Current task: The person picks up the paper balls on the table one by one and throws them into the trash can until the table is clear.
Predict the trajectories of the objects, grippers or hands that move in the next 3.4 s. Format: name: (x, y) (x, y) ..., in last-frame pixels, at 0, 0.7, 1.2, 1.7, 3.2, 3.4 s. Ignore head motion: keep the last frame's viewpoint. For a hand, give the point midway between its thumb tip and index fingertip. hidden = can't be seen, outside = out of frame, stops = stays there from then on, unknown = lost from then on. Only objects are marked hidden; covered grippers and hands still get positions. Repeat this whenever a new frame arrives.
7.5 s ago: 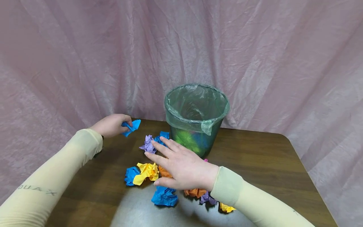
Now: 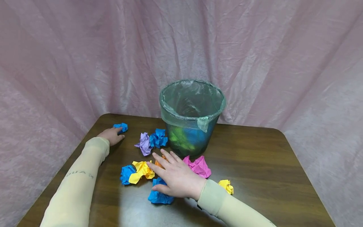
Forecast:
blue paper ball: (121, 128) (124, 134) (125, 139) (126, 142) (123, 123) (125, 116)
left hand: (122, 131) (124, 138) (123, 141) (127, 143) (127, 121) (128, 116)

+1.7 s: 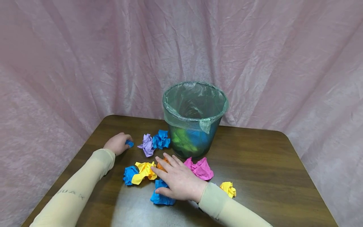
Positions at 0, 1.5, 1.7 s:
blue paper ball: (129, 143) (127, 124) (128, 117)
left hand: (130, 144) (130, 122) (132, 117)

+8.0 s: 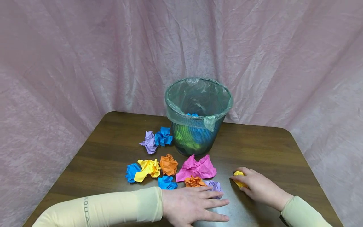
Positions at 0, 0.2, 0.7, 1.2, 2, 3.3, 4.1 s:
yellow paper ball: (239, 179) (240, 178) (240, 179) (240, 179) (243, 176) (258, 161) (263, 148)
left hand: (213, 226) (216, 219) (220, 204) (221, 201) (223, 200) (225, 190) (236, 181)
right hand: (233, 182) (234, 181) (234, 181) (234, 181) (237, 179) (250, 165) (256, 151)

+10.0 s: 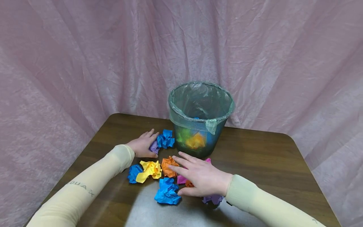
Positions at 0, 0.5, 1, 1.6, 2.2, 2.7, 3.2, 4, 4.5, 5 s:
light purple paper ball: (154, 147) (150, 144) (147, 145) (147, 145) (146, 145) (145, 145) (143, 143) (141, 136) (139, 127) (139, 124)
left hand: (157, 143) (152, 142) (147, 143) (148, 148) (148, 149) (146, 147) (144, 146) (143, 140) (141, 131) (141, 128)

